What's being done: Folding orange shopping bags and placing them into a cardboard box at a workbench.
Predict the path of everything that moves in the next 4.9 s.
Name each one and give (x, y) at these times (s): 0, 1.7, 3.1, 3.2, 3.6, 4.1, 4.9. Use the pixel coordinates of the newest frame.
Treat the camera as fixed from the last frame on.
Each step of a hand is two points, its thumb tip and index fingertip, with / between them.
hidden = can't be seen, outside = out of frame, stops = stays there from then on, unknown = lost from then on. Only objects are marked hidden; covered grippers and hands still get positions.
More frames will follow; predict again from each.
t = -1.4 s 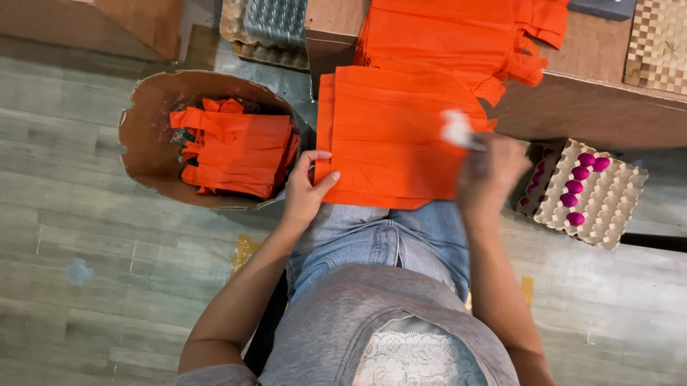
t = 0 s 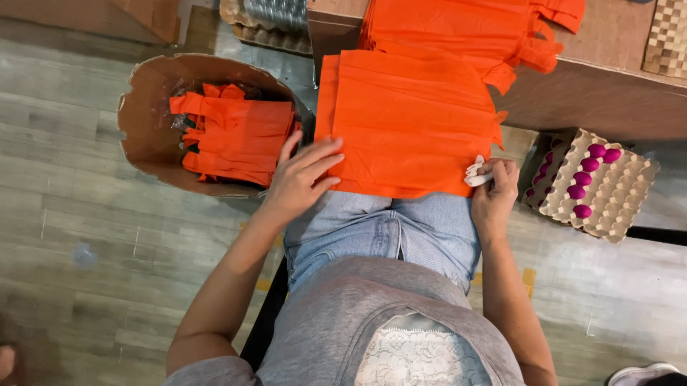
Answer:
white wiping cloth: (477, 173) hidden (480, 86) (492, 97) (373, 73) (476, 109) (432, 163)
orange shopping bag: (410, 124) (486, 197) (413, 148) (414, 146) (423, 142) (413, 139) (418, 143)
left hand: (341, 177)/(345, 157) (339, 162)/(339, 154) (348, 80)/(348, 89) (349, 80)/(348, 89) (352, 70)/(349, 84) stops
right hand: (484, 173)/(482, 178) (632, 248)/(640, 246) (480, 92)/(488, 83) (497, 100)/(504, 89) (397, 82)/(404, 67) (479, 120)/(486, 103) (442, 173)/(446, 162)

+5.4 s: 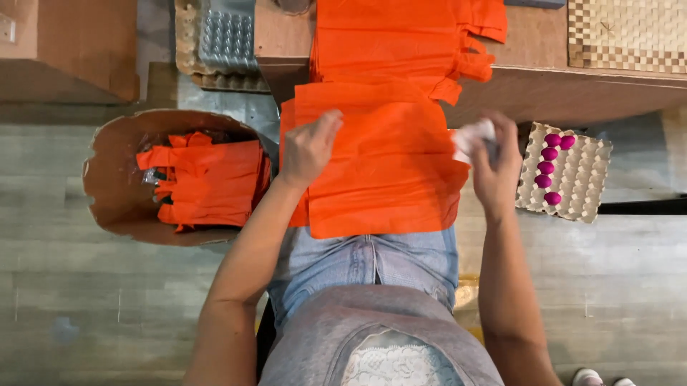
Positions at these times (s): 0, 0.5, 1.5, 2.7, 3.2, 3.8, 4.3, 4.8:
white wiping cloth: (471, 139) (463, 82) outside (294, 108) (394, 88) (294, 149) (406, 121) (292, 195)
orange shopping bag: (381, 163) (382, 123) (392, 28) (396, 40) stops
orange shopping bag: (368, 140) (368, 140) (368, 140) (377, 158) (368, 160) (372, 153) stops
left hand: (339, 125)/(340, 117) (332, 58)/(334, 48) (298, 59)/(285, 45) (326, 151)/(303, 111) (326, 152)/(301, 110) (296, 162)/(279, 123) (297, 154)/(305, 150) (297, 185)/(295, 158)
right hand: (477, 147)/(484, 119) (462, 84)/(461, 73) outside (308, 115)/(306, 94) (391, 88)/(398, 85) (298, 159)/(299, 144) (412, 125)/(415, 120) (306, 192)/(298, 177)

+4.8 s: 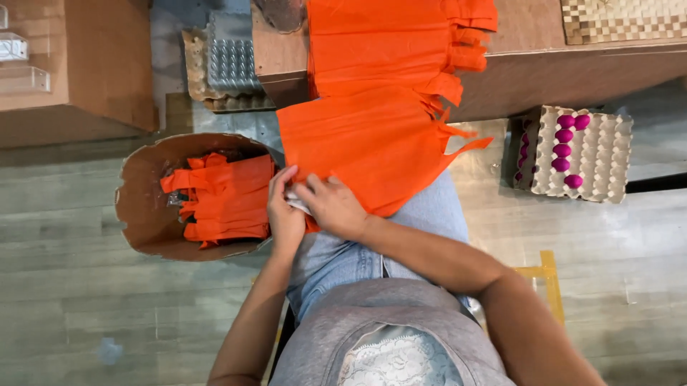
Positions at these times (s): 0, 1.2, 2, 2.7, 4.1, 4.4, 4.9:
white wiping cloth: (297, 202) (459, 150) (339, 114) (425, 104) (319, 182) (341, 206) (480, 191)
orange shopping bag: (365, 153) (386, 154) (380, 173) (373, 166) stops
left hand: (301, 191)/(295, 166) (370, 173)/(374, 167) (303, 145)/(309, 154) (302, 144)/(302, 142) (326, 215)/(318, 166) (325, 214)/(312, 163) (309, 223)/(331, 196)
right hand: (310, 197)/(301, 184) (453, 158)/(459, 139) (347, 117)/(347, 101) (429, 106)/(436, 98) (339, 184)/(338, 163) (343, 209)/(341, 198) (489, 184)/(474, 182)

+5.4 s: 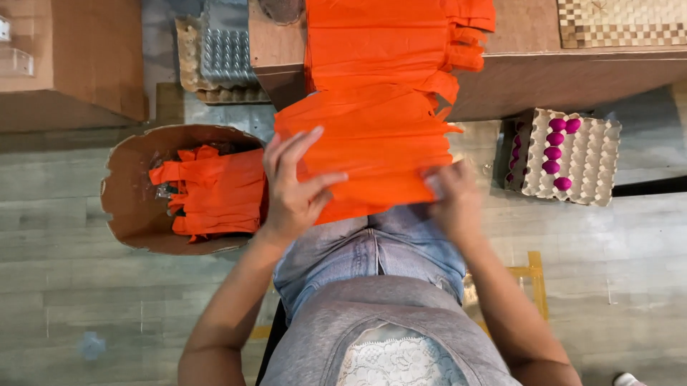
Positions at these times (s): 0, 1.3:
white wiping cloth: (435, 186) outside
orange shopping bag: (370, 153) (385, 21)
left hand: (335, 188)/(344, 169) (301, 51)/(282, 38)
right hand: (431, 181)/(430, 172) outside

